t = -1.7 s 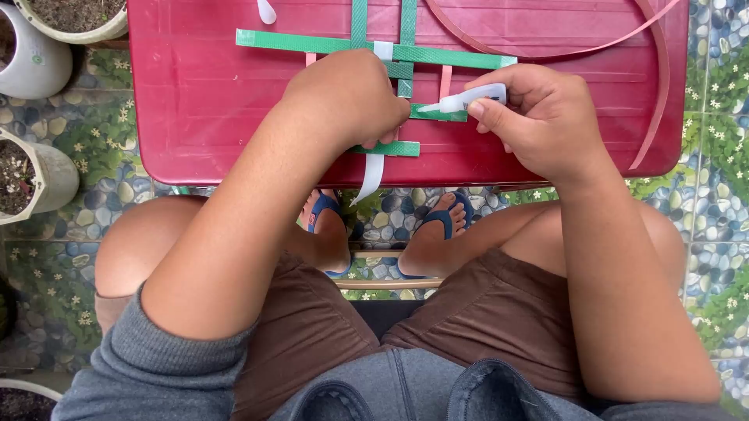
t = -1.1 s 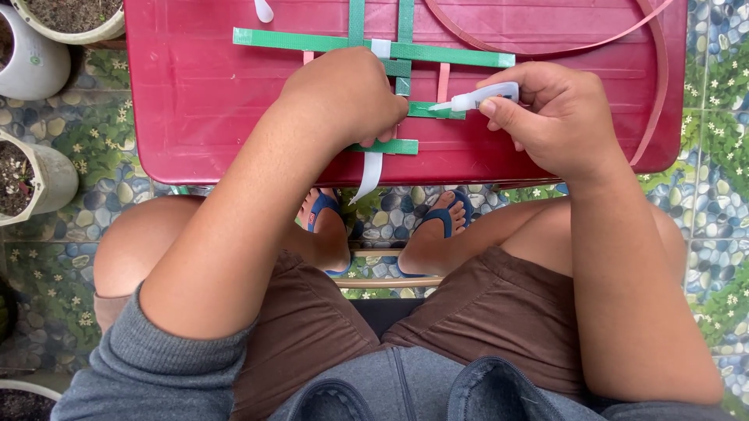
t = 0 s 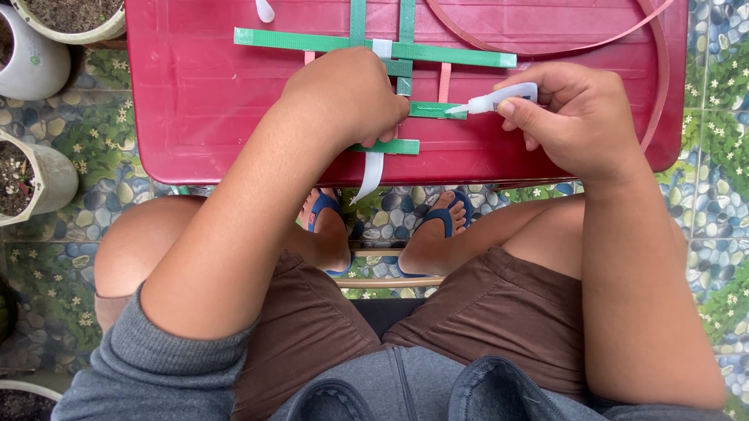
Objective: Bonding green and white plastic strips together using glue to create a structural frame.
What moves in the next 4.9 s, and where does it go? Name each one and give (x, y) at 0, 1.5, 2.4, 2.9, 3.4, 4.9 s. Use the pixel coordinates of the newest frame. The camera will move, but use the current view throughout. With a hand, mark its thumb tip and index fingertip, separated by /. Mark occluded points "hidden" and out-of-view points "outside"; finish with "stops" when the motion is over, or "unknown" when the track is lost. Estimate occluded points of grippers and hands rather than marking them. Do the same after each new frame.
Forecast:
small white glue bottle: (502, 98) (485, 99) (487, 98) (484, 93) (487, 93) outside
left hand: (384, 105)/(386, 142) (389, 103)/(385, 142) (385, 104)/(384, 142) (387, 103)/(384, 142) (386, 104)/(385, 142) outside
right hand: (500, 102)/(494, 92) (483, 105)/(478, 92) (485, 106)/(480, 93) (484, 98)/(479, 86) (487, 99)/(482, 86) outside

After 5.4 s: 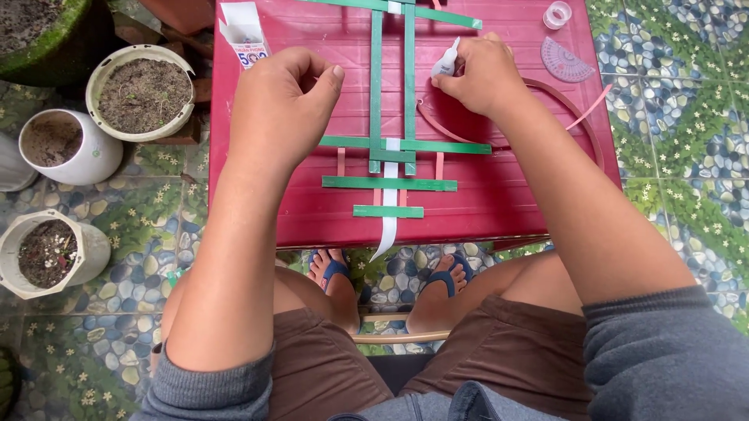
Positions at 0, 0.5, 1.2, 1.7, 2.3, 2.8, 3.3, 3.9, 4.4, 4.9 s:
long pink plastic strip: (500, 147) (500, 147) (530, 135) (544, 183) (548, 189) (528, 177) (524, 180) (599, 168) (566, 167) (514, 192)
curved pink plastic strip: (568, 105) (568, 105) (568, 105) (568, 105) (568, 105) (568, 105) (568, 105) (578, 110) (537, 127) (537, 127)
left hand: (333, 71)/(326, 94) (333, 70)/(325, 97) (360, 90)/(344, 116) (393, 120)/(390, 136) (411, 173)/(395, 189) (410, 172)/(395, 186) (412, 169)/(395, 184) (403, 161)/(391, 174) (401, 159)/(389, 172) (411, 179)/(390, 197)
right hand: (436, 80)/(451, 76) (478, 75)/(479, 56) (470, 122)/(465, 128) (492, 176)/(494, 182) (498, 177)/(492, 184) (478, 179)/(475, 185) (457, 169)/(458, 178) (581, 140)/(582, 156) (525, 142)/(523, 151) (449, 183)/(459, 193)

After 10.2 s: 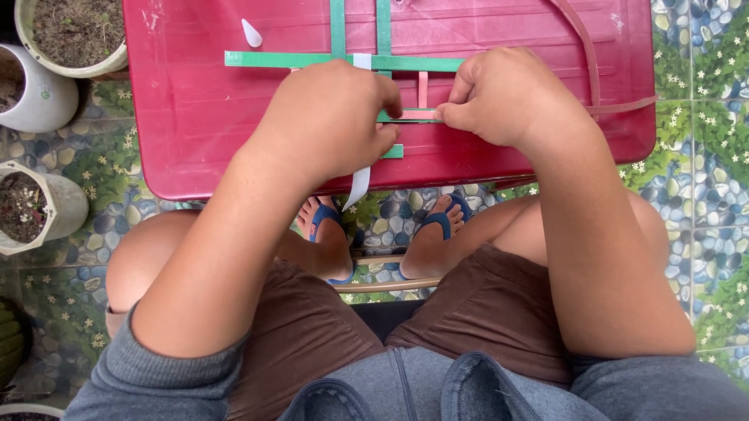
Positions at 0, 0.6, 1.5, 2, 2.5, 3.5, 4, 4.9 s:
left hand: (388, 130)/(394, 109) (395, 142)/(395, 127) (394, 145)/(401, 122) (394, 142)/(394, 121) (388, 139)/(385, 123) stops
right hand: (437, 111)/(455, 119) (437, 112)/(457, 118) (457, 110)/(432, 112) (454, 125)/(432, 123) (450, 125)/(444, 131) (445, 129)/(436, 124) stops

